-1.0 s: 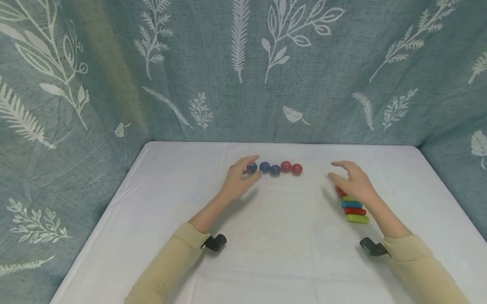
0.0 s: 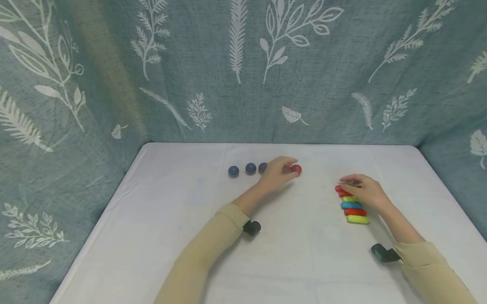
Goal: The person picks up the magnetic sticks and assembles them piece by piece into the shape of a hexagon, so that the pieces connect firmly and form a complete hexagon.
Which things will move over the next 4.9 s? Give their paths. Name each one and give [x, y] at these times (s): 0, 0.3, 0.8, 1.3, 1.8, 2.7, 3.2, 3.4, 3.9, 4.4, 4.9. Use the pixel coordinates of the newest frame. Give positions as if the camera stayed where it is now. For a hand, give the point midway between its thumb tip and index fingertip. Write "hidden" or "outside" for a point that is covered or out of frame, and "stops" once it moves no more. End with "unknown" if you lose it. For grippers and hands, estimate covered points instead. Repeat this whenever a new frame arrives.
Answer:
red magnetic ball: [296, 170] [296, 170] [298, 172] [300, 178] [300, 183] [289, 197] [279, 206] [273, 210] [256, 225] [253, 229] [254, 231]
left hand: [286, 167] [289, 166] [291, 172] [293, 177] [291, 182] [281, 195] [272, 205] [266, 209] [249, 223] [246, 227] [246, 227]

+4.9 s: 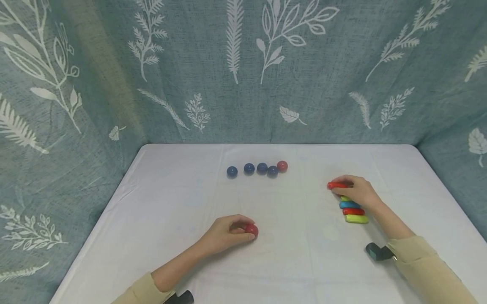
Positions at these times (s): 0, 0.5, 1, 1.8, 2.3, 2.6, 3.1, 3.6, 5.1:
red magnetic ball: [282, 166] [282, 166] [282, 166] [282, 166] [282, 166] [282, 166] [282, 166] [282, 165] [284, 215]
red magnetic stick: [337, 185] [326, 182] [294, 205] [269, 224] stops
right hand: [320, 184] [310, 183] [278, 205] [255, 225] [254, 223] [266, 189] [271, 165] [271, 166] [272, 212]

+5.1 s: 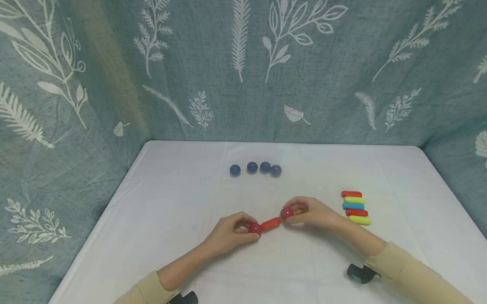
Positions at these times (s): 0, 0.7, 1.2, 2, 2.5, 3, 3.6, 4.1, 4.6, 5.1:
red magnetic ball: [287, 215] [286, 216] [285, 217] [282, 221] [281, 221] [281, 222] [281, 222] [273, 220] [267, 220] [266, 220]
red magnetic stick: [352, 194] [352, 194] [352, 194] [351, 194] [347, 189] [307, 211] [297, 219] [290, 219] [283, 219] [283, 219]
left hand: [248, 227] [251, 225] [269, 220] [266, 223] [265, 223] [265, 223] [265, 223] [269, 217] [266, 220] [265, 220]
right hand: [275, 211] [273, 214] [273, 214] [338, 191] [330, 189] [291, 211] [282, 218] [276, 219] [270, 193] [265, 169]

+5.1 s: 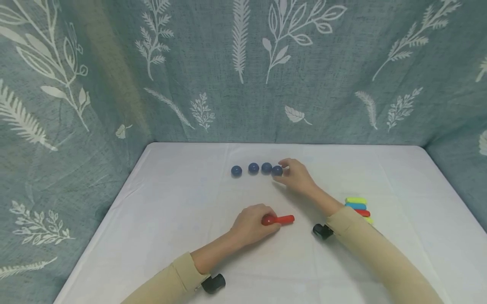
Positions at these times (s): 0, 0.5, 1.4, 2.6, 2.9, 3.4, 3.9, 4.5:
dark blue magnetic ball: [277, 171] [278, 172] [296, 206] [293, 217] [291, 218] stops
yellow magnetic stick: [356, 200] [356, 200] [356, 200] [356, 200] [356, 200] [356, 199] [355, 199] [340, 196]
left hand: [267, 220] [267, 221] [263, 221] [268, 217] [277, 217] stops
right hand: [267, 170] [266, 171] [283, 206] [279, 215] [280, 214] [308, 201] [342, 197] [325, 195]

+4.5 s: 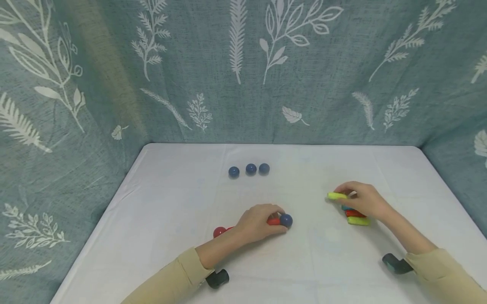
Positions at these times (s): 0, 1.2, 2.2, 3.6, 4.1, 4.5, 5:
red magnetic ball: [220, 233] [215, 236] [202, 238] [200, 238] [196, 239] [195, 240] [191, 239]
red magnetic stick: [230, 228] hidden [218, 232] [216, 232] [212, 232] [211, 233] [207, 233]
dark blue magnetic ball: [286, 220] [282, 220] [269, 219] [267, 219] [262, 217] [261, 217] hidden
dark blue magnetic ball: [264, 169] [264, 169] [264, 169] [286, 191] [294, 206] [293, 213] [289, 214]
yellow magnetic stick: [337, 196] [298, 218] [284, 218] [283, 219] [278, 217] [277, 217] [273, 216]
left hand: [275, 220] [272, 218] [270, 218] [269, 220] [264, 217] [263, 217] [267, 213]
right hand: [323, 196] [285, 217] [262, 172] [274, 190] [282, 206] [281, 213] [278, 214]

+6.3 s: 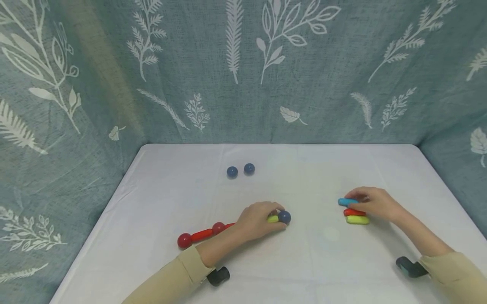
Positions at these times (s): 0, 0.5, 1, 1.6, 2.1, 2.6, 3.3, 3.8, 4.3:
red magnetic ball: [184, 241] [183, 241] [181, 242] [173, 243] [165, 244] [159, 245] stops
red magnetic ball: [218, 228] [217, 229] [215, 229] [208, 230] [200, 232] [195, 232] stops
red magnetic stick: [202, 235] [200, 235] [198, 235] [191, 237] [182, 238] [177, 239] stops
red magnetic stick: [229, 225] [228, 225] [226, 226] [222, 227] [216, 228] [211, 228] stops
dark blue magnetic ball: [285, 217] [283, 217] [281, 218] [273, 218] [266, 216] [261, 215] stops
dark blue magnetic ball: [249, 169] [249, 169] [249, 169] [249, 169] [249, 169] [249, 169] [258, 174] [292, 201] [292, 209]
light blue magnetic stick: [348, 202] [321, 205] [299, 213] [290, 215] [281, 215] [276, 214] stops
left hand: [274, 217] [273, 217] [271, 217] [269, 216] [266, 216] [261, 215] stops
right hand: [333, 201] [308, 204] [286, 212] [278, 214] [268, 196] [244, 168] [247, 174] [278, 201] [279, 208]

